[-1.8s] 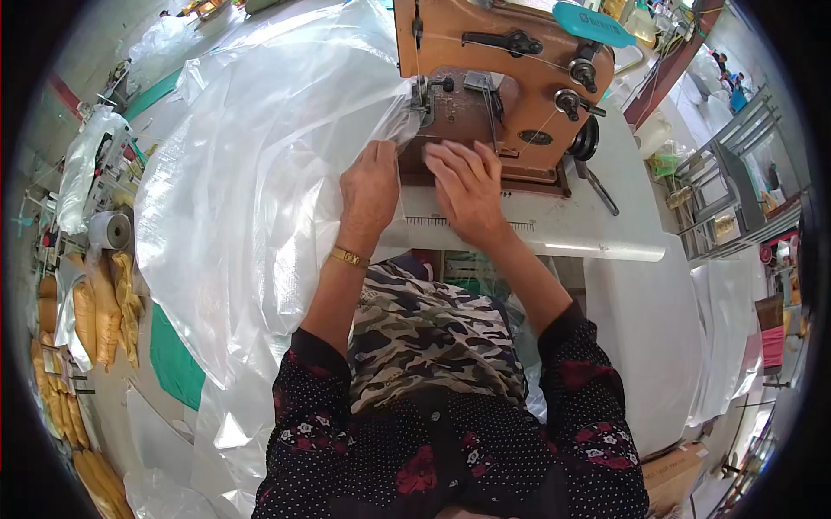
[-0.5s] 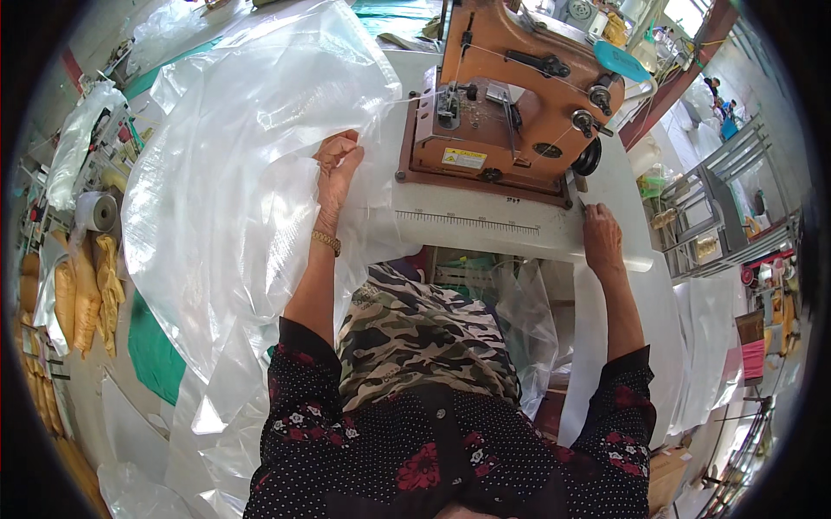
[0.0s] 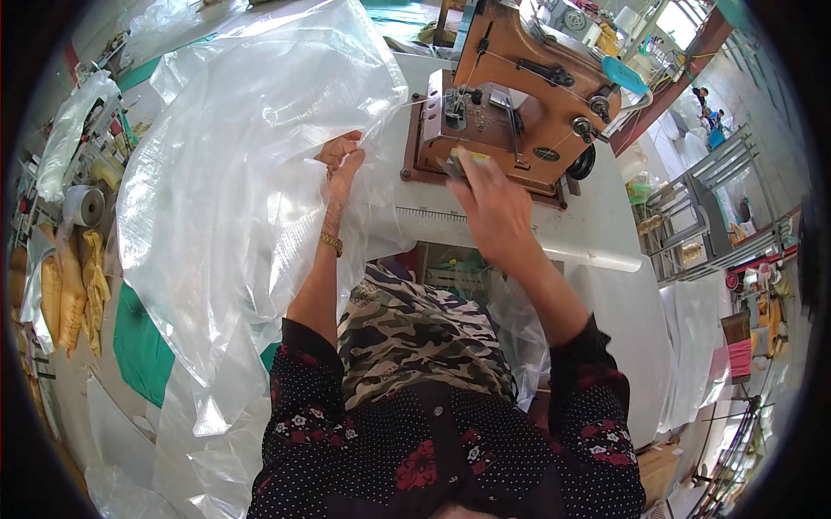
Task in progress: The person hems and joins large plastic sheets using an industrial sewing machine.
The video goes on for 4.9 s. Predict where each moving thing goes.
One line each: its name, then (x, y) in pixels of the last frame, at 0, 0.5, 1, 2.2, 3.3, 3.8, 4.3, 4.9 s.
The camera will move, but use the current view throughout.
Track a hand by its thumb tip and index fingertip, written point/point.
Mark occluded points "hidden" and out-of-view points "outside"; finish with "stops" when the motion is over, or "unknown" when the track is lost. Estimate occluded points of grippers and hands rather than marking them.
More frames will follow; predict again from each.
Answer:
large translucent plastic bag: (247, 182) (251, 179) (247, 207) (243, 224) (168, 411) (180, 430) (230, 362) (206, 343)
dark metal thread snips: (451, 169) (430, 107) (572, 220) (592, 219) stops
left hand: (360, 152)/(359, 156) (370, 152)/(369, 151) (389, 164)/(387, 162) (208, 337)/(176, 316) unknown
right hand: (456, 185)/(464, 156) (433, 128)/(432, 120) (572, 224)/(579, 216) (378, 220)/(381, 184) (249, 336)/(220, 307) (199, 375)/(172, 361) (246, 321)/(241, 318) (239, 329)/(227, 217)

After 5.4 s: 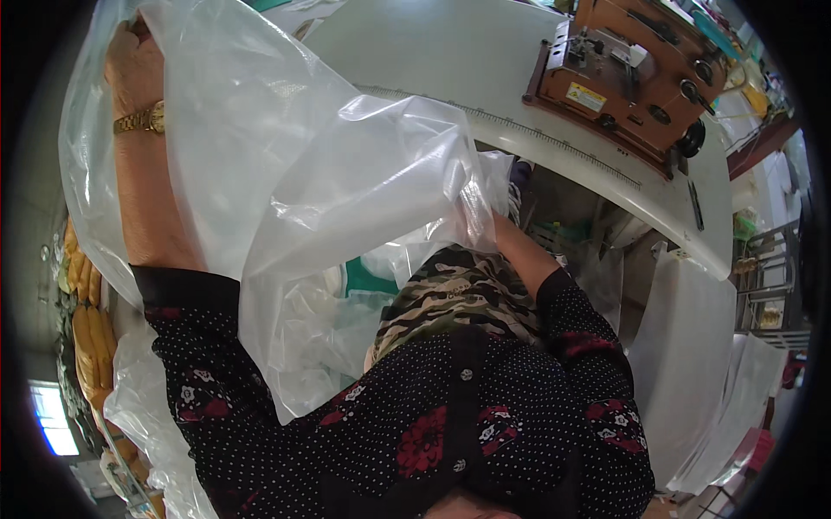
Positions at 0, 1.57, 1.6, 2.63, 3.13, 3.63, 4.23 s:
large translucent plastic bag: (286, 175) (369, 106) (370, 105) (414, 166) (491, 211) (488, 213) (514, 250)
smaller clear plastic sheet: (597, 279) (597, 279) (597, 279) (597, 279) (597, 279) (544, 330) (610, 322)
left hand: (139, 22)/(152, 21) (179, 45)/(201, 34) (179, 47)/(201, 36) (324, 11)/(315, 2) (532, 129)/(533, 128) (528, 112)/(526, 110) (536, 158)/(530, 173)
right hand: (470, 172)/(439, 169) (525, 158)/(528, 158) (534, 164)/(536, 162) (544, 236)/(546, 243) (570, 276)/(576, 274) (520, 405)/(524, 407) (629, 337)/(632, 339)

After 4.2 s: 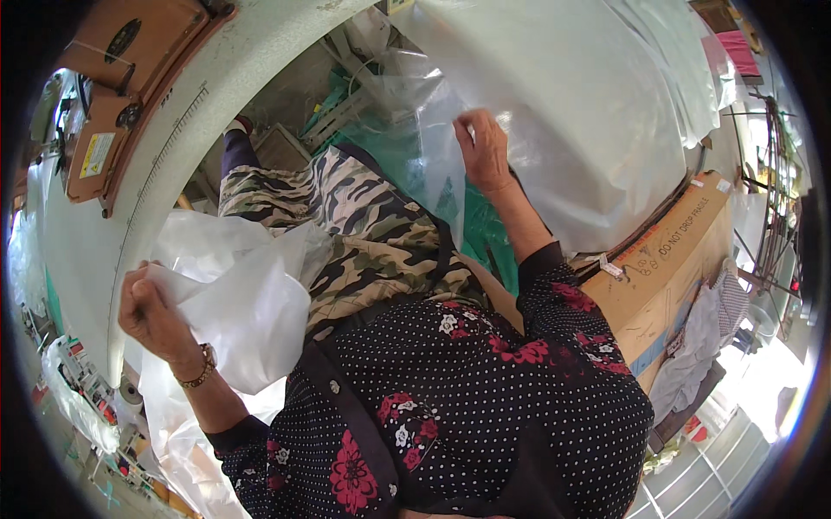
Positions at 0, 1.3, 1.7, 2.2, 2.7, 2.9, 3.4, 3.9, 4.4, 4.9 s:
large translucent plastic bag: (234, 311) (207, 359) (186, 315) (198, 327) (190, 340) (193, 397) (149, 357) (151, 343) (134, 385) (133, 429)
smaller clear plastic sheet: (422, 143) (258, 245) (63, 357) (99, 251) (76, 271) (82, 276) (111, 202) (136, 185) (83, 307) (103, 435)
left hand: (139, 275)/(158, 270) (71, 425)/(71, 423) (80, 356)/(82, 361) (84, 342)/(85, 342) (95, 431)/(90, 424) unknown
right hand: (459, 128)/(463, 125) (245, 325)/(217, 312) (301, 334)/(228, 303) (270, 222)/(284, 203) (164, 245)/(129, 222) (158, 249)/(125, 224) (172, 245)/(160, 242) (185, 111)/(191, 90) (137, 197)/(128, 173) (90, 291)/(107, 262)

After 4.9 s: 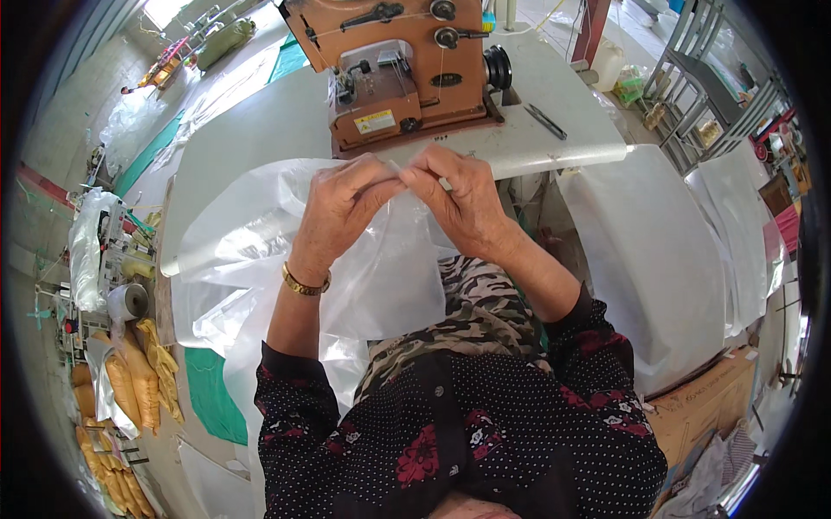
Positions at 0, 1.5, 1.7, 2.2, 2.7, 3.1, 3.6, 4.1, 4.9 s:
large translucent plastic bag: (266, 279) (290, 296) (289, 296) (279, 290) (318, 251) (318, 268) (327, 246) (336, 265) (329, 291)
smaller clear plastic sheet: (409, 214) (452, 219) (458, 216) (452, 189) (450, 205) (441, 203) (435, 181) (497, 231) (477, 252)
left hand: (400, 189)/(392, 177) (78, 230)/(84, 222) (81, 229)/(87, 219) (82, 226)/(82, 214) (179, 120)/(190, 118) (215, 105)/(219, 120) (240, 127)/(229, 132) (326, 122)/(316, 123) (424, 188)/(405, 195)
right hand: (403, 175)/(420, 177) (522, 248)/(502, 241) (512, 250)/(496, 261) (566, 308)/(564, 315) (400, 289)/(384, 239) (442, 264)/(447, 253) (476, 181)/(483, 155) (459, 312)/(464, 311) (418, 211)/(418, 224)

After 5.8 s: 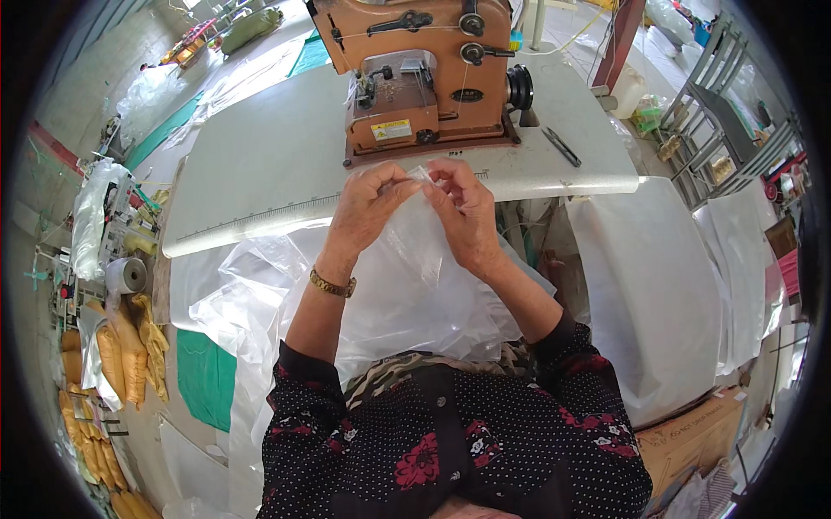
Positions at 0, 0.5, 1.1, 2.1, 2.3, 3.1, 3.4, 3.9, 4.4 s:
large translucent plastic bag: (351, 292) (353, 289) (350, 294) (342, 306) (345, 300) (339, 287) (338, 279) (336, 273) (338, 246)
smaller clear plastic sheet: (448, 272) (443, 268) (436, 279) (424, 289) (419, 281) (429, 262) (427, 257) (417, 248) (423, 212)
left hand: (417, 185)/(404, 189) (411, 185)/(397, 188) (413, 179)/(404, 180) (404, 160)/(402, 186) (405, 162)/(405, 186) (393, 152)/(383, 163) (386, 142)/(374, 158) (385, 133)/(373, 144) (365, 115)/(361, 123)
right hand: (429, 191)/(435, 173) (423, 186)/(429, 183) (424, 184)/(432, 186) (422, 214)/(411, 174) (423, 217)/(410, 177) (396, 179)/(405, 200) (396, 170)/(399, 164) (415, 187)/(406, 135) (393, 141)/(379, 124)

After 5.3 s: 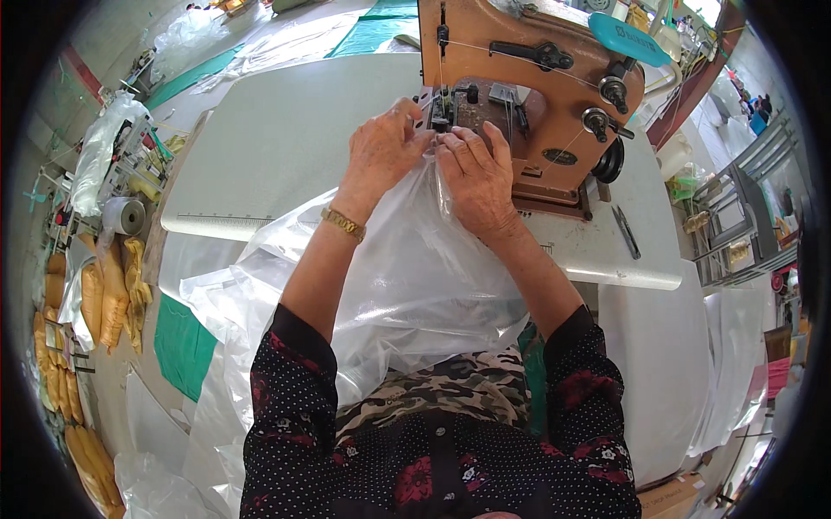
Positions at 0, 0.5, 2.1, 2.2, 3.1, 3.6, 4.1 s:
large translucent plastic bag: (364, 279) (368, 277) (381, 262) (381, 266) (339, 278) (345, 272) (280, 285)
smaller clear plastic sheet: (461, 266) (468, 267) (476, 238) (472, 241) (458, 292) (520, 359) (520, 359)
left hand: (422, 132)/(415, 124) (420, 115)/(417, 113) (326, 89)/(341, 84) (320, 96)/(337, 89) (363, 312)/(374, 308) (298, 348)/(287, 328) (208, 265)/(212, 251)
right hand: (449, 169)/(443, 149) (451, 166)/(440, 141) (449, 152)/(445, 136) (450, 150)/(447, 135) (454, 153)/(445, 131) (508, 242)/(519, 218) (414, 382)/(413, 333)

